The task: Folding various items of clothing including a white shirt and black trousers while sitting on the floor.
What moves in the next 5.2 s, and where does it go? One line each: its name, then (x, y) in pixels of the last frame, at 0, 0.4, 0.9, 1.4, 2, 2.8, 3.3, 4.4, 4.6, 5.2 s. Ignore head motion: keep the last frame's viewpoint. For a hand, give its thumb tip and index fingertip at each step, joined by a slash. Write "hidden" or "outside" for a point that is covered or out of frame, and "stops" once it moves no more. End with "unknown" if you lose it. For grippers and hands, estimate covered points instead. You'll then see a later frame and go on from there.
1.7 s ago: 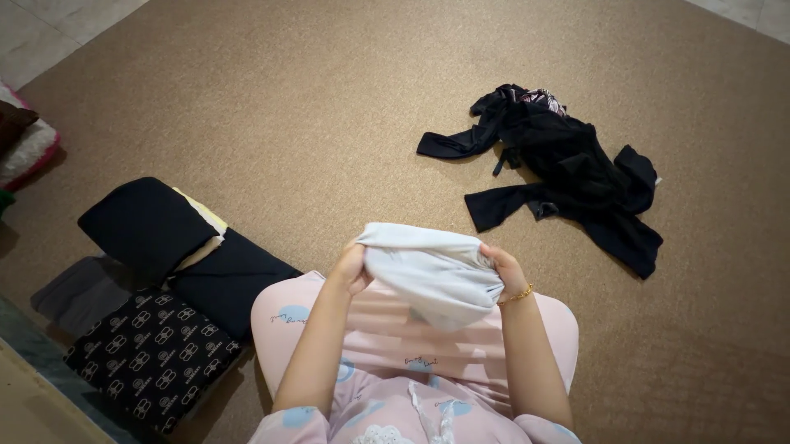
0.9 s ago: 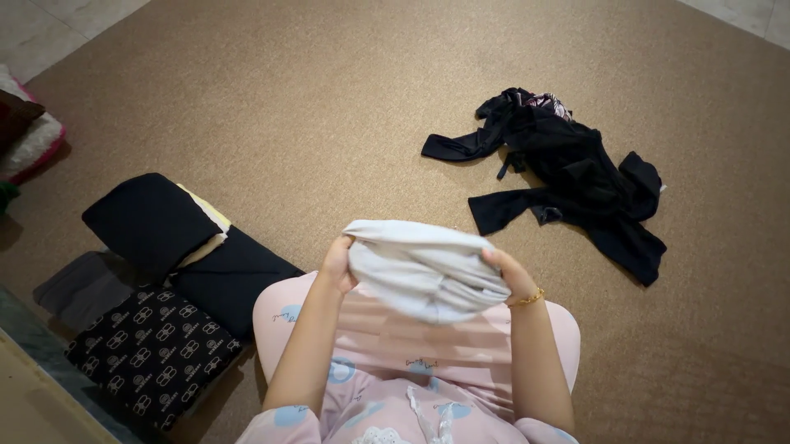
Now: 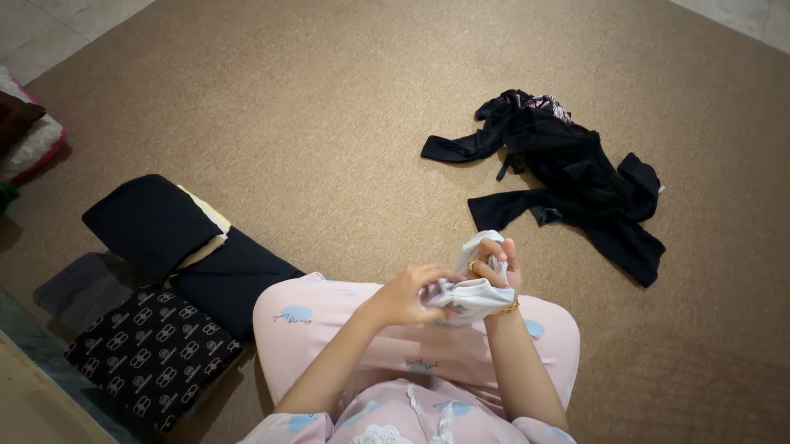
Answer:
white tank top: (474, 291) (454, 262) (408, 257) (417, 243) (444, 253) (450, 254) (451, 255) (480, 278) (484, 276) (481, 286)
left hand: (450, 319)/(461, 282) (371, 229)/(355, 225) (338, 223)/(324, 207) (395, 227)/(394, 191) (422, 276)/(419, 244) (385, 249)/(365, 238) (365, 252)/(352, 249) (393, 351)/(399, 350) (418, 343)/(415, 348) (428, 289)/(424, 274)
right hand: (510, 240)/(507, 262) (511, 251)/(504, 239) (560, 238)/(573, 236) (412, 257)/(428, 244) (461, 231)/(466, 229) (525, 237)/(534, 228) (552, 232)/(555, 223) (570, 238)/(551, 231) (560, 238)/(542, 228) (565, 240)/(568, 236)

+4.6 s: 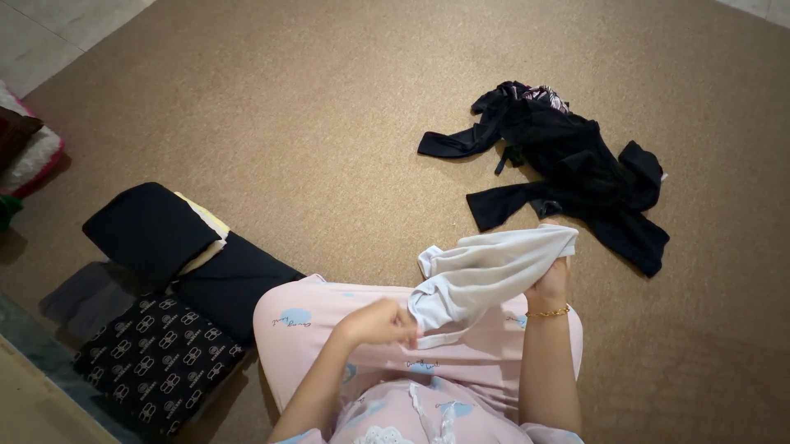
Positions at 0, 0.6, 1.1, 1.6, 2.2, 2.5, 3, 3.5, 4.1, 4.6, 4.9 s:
white tank top: (484, 274) (481, 285) (454, 244) (425, 238) (461, 286) (429, 257) (427, 191) (411, 238) (403, 243) (410, 245) (408, 251)
left hand: (420, 343)/(417, 349) (428, 289)/(424, 274) (327, 220)/(321, 217) (308, 211)/(309, 197) (300, 252)/(293, 243) (307, 217)/(315, 221) (330, 151)/(328, 156) (341, 262)/(340, 258) (333, 292)/(324, 279) (330, 289)/(333, 289) (327, 292)/(329, 286)
right hand: (559, 233)/(540, 225) (563, 235)/(567, 231) (596, 240)/(609, 236) (566, 232)/(564, 222) (637, 262)/(626, 263) (552, 222)/(546, 230) (561, 165)/(557, 166) (482, 283)/(477, 277) (431, 269)/(433, 268) (375, 237)/(361, 235) (373, 240)/(373, 235)

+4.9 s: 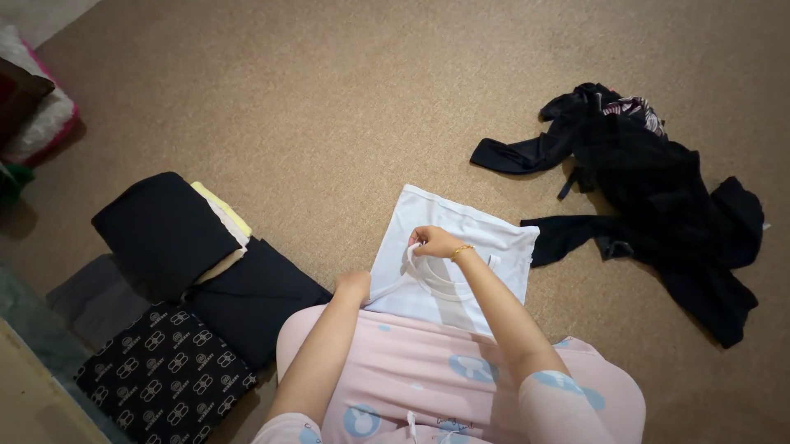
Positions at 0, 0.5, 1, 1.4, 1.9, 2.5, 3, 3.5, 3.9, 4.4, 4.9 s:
white tank top: (452, 264) (449, 264) (450, 266) (448, 265) (431, 254) (448, 260) (449, 254) (443, 249) (429, 249) (438, 243) (445, 222)
left hand: (360, 296)/(362, 289) (357, 298)/(360, 289) (364, 315)/(358, 297) (366, 312)/(361, 299) (343, 285)/(337, 279) (433, 321)/(433, 313) (489, 342)/(475, 325) (462, 323)/(461, 311) (385, 292)/(389, 286) (408, 294)/(393, 282) (408, 242)/(414, 249)
right hand: (415, 250)/(415, 244) (424, 245)/(419, 239) (425, 211)/(414, 200) (400, 201)/(403, 198) (409, 168)/(398, 165) (480, 215)/(462, 207) (505, 220)/(518, 208) (495, 203)/(507, 195) (451, 197)/(457, 180) (431, 304)/(421, 269) (438, 245)/(436, 245)

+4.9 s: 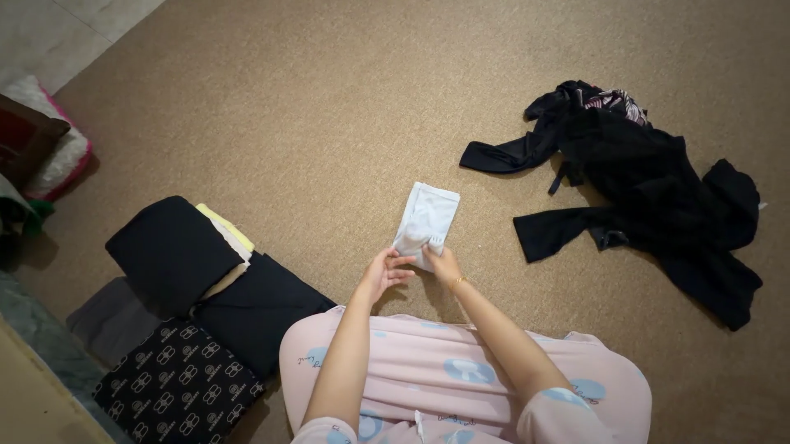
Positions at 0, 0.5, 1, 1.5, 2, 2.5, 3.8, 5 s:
white tank top: (426, 226) (427, 230) (426, 238) (424, 235) (433, 252) (435, 252) (380, 276) (99, 332)
left hand: (390, 248)/(397, 254) (414, 268)/(395, 230) (407, 259)/(400, 263) (404, 258)/(397, 265) (425, 262)/(427, 267) (423, 256)/(415, 251) (361, 288)/(339, 256) (96, 335)/(106, 324)
right hand: (422, 249)/(421, 250) (420, 255)/(418, 252) (430, 253)/(433, 250) (418, 289)/(409, 254) (435, 284)/(426, 272) (447, 240)/(452, 230) (399, 263)/(410, 236) (248, 334)/(244, 330)

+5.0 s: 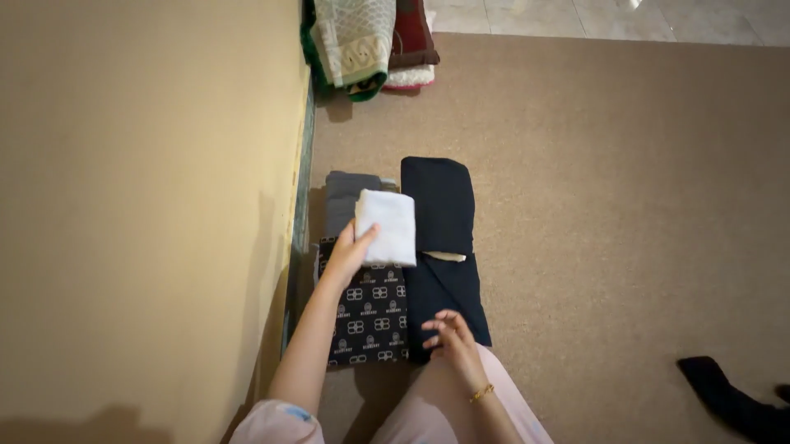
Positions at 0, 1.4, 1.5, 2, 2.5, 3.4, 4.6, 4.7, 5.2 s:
white tank top: (386, 228) (374, 209) stops
left hand: (377, 225)/(375, 218) (514, 277)/(515, 245) (566, 331)/(580, 303) (575, 437)/(596, 409) (559, 437)/(558, 415) (534, 426)/(525, 421) (645, 440)/(633, 424) (633, 394)/(614, 378) outside
right hand: (443, 324)/(439, 316) (491, 336)/(492, 327) (532, 349)/(532, 339) (640, 443)/(650, 436) (639, 440)/(649, 439) outside outside outside outside

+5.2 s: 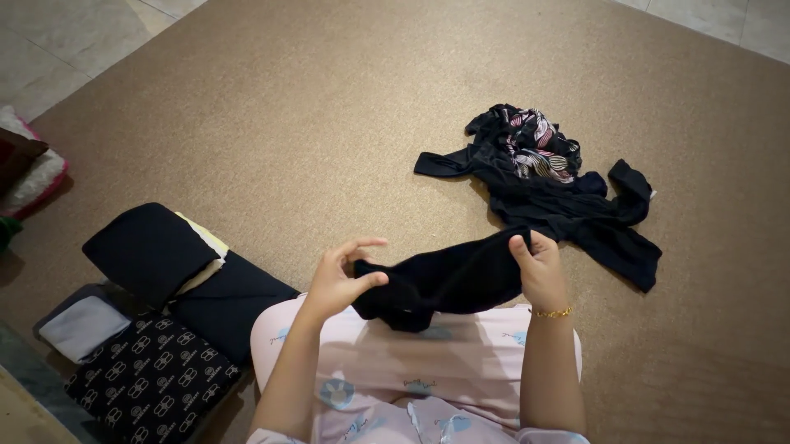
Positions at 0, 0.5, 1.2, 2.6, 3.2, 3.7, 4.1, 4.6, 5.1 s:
black trousers: (442, 279) (435, 270) (457, 283) (420, 262) (430, 236) (419, 232) (449, 176) (408, 175) (478, 154)
left hand: (386, 284)/(386, 251) (381, 249)/(376, 240) (421, 282)/(397, 278) (399, 239)/(392, 233) (446, 192)/(439, 168) (410, 180)/(393, 154) (404, 155)/(382, 108) (409, 120)/(379, 79) (417, 48)/(432, 14)
right hand: (518, 237)/(514, 253) (485, 241)/(479, 256) (513, 242)/(496, 248) (411, 315)/(407, 317) (436, 259)/(440, 253) (485, 223)/(445, 215) (565, 137)/(537, 127) (475, 215)/(476, 184) (537, 193)/(543, 188)

